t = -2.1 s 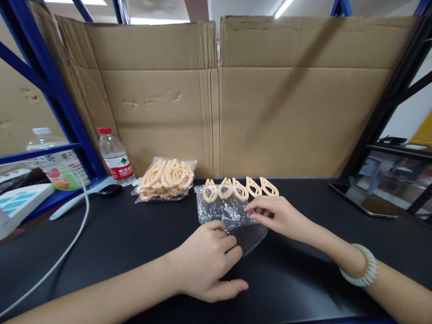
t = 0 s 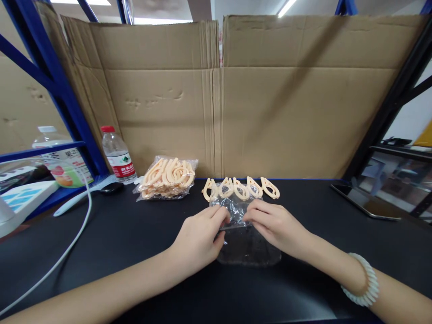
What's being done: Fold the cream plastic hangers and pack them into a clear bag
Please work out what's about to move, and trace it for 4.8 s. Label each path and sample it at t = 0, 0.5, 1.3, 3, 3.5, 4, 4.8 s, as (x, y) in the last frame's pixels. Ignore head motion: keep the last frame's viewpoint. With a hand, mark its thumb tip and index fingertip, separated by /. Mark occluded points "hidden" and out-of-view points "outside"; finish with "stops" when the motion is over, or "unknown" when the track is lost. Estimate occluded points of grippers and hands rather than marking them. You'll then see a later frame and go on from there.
clear plastic bag: (244, 228) (246, 229) (251, 240) (253, 246) (255, 243) (245, 229) (247, 244)
folded cream plastic hanger: (271, 188) (271, 188) (270, 188) hidden (282, 288) (253, 231) (257, 220)
left hand: (218, 232)/(226, 228) (230, 243)/(231, 233) (224, 233)/(229, 248) (235, 269)/(252, 252) (232, 269)/(253, 241) (232, 274)/(257, 232) (234, 268)/(253, 229)
right hand: (253, 218)/(243, 225) (254, 217)/(246, 226) (264, 177)/(260, 180) unknown

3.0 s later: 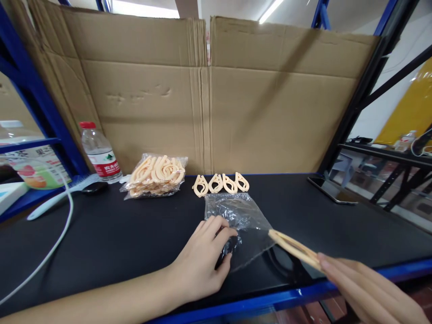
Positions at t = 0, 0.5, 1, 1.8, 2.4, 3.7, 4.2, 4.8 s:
clear plastic bag: (239, 229) (241, 224) (234, 213) (237, 228) (235, 220) (240, 228) (240, 229) (239, 225)
folded cream plastic hanger: hidden (261, 256) (240, 218) (244, 210) stops
folded cream plastic hanger: (242, 183) (242, 183) (242, 183) (242, 183) (242, 183) (278, 224) (264, 229) (241, 237)
left hand: (225, 253)/(239, 237) (222, 253)/(240, 227) (222, 257)/(243, 218) (224, 252)/(240, 216) (223, 252)/(242, 220) (225, 251)/(244, 222) (225, 250)/(243, 221) (224, 255)/(243, 219)

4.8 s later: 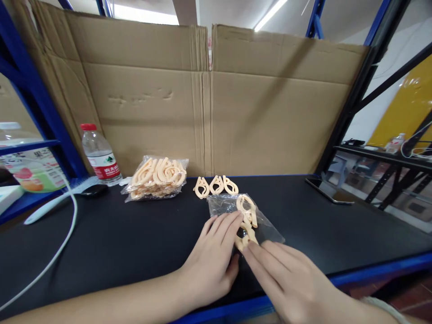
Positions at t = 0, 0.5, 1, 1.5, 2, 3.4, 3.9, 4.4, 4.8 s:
folded cream plastic hanger: (246, 237) (224, 209) stops
folded cream plastic hanger: (230, 185) (230, 185) (230, 185) (242, 186) (245, 185) (269, 208) (293, 258) (263, 231) (247, 215)
right hand: (262, 273)/(244, 258) (244, 245)/(229, 243) (244, 175)/(230, 175) (252, 183)/(243, 183) (253, 182)/(248, 182) (291, 226)/(274, 221) outside/(313, 293) unknown

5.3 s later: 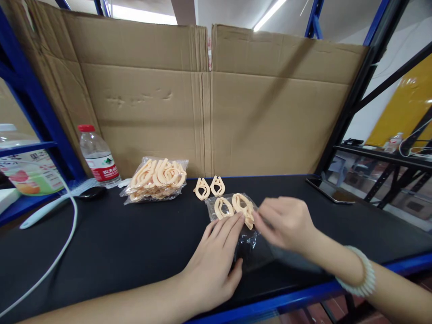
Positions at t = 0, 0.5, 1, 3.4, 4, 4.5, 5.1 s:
clear plastic bag: (243, 229) (247, 230) (247, 228) (234, 214) (245, 230) stops
folded cream plastic hanger: (217, 186) (217, 186) (225, 186) (219, 208) stops
folded cream plastic hanger: (202, 189) (202, 189) (202, 189) (202, 189) (202, 189) (219, 184) (273, 204)
left hand: (235, 259)/(250, 220) (233, 262)/(248, 220) (233, 262)/(249, 221) (232, 262)/(245, 216) (231, 266)/(246, 219) (230, 267)/(244, 221) unknown
right hand: (252, 211)/(262, 221) (230, 180)/(215, 178) (234, 186)/(227, 183) (243, 239)/(235, 235) (216, 183)/(199, 184) (228, 187)/(226, 185) (287, 218)/(275, 207)

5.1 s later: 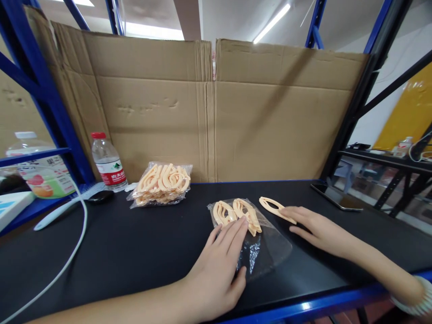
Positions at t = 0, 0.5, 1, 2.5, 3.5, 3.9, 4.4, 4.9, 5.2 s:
clear plastic bag: (248, 233) (249, 234) (250, 233) (245, 234) (239, 219) (239, 219) (239, 219) (255, 212) (258, 210)
folded cream plastic hanger: (277, 210) (302, 263) hidden hidden hidden hidden hidden hidden hidden
right hand: (291, 225)/(280, 213) outside/(315, 306) unknown

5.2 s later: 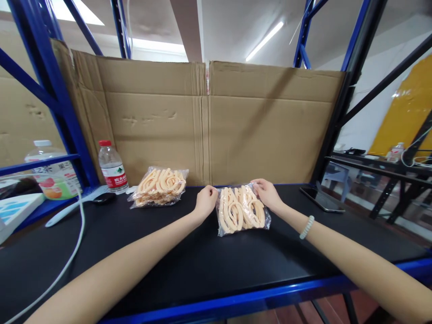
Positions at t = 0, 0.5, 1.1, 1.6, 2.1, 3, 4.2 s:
clear plastic bag: (242, 210) (242, 213) (271, 195) (277, 188) stops
left hand: (218, 190)/(217, 193) (216, 206)/(217, 198) (213, 227)/(220, 215) (212, 227)/(220, 212) (213, 226)/(220, 214) (214, 229)/(221, 216) (161, 193)/(173, 182)
right hand: (251, 183)/(250, 185) (239, 198)/(237, 186) (263, 201)/(259, 193) (275, 192)/(268, 185) (277, 191)/(271, 184) (254, 187)/(249, 186) (226, 222)/(219, 217)

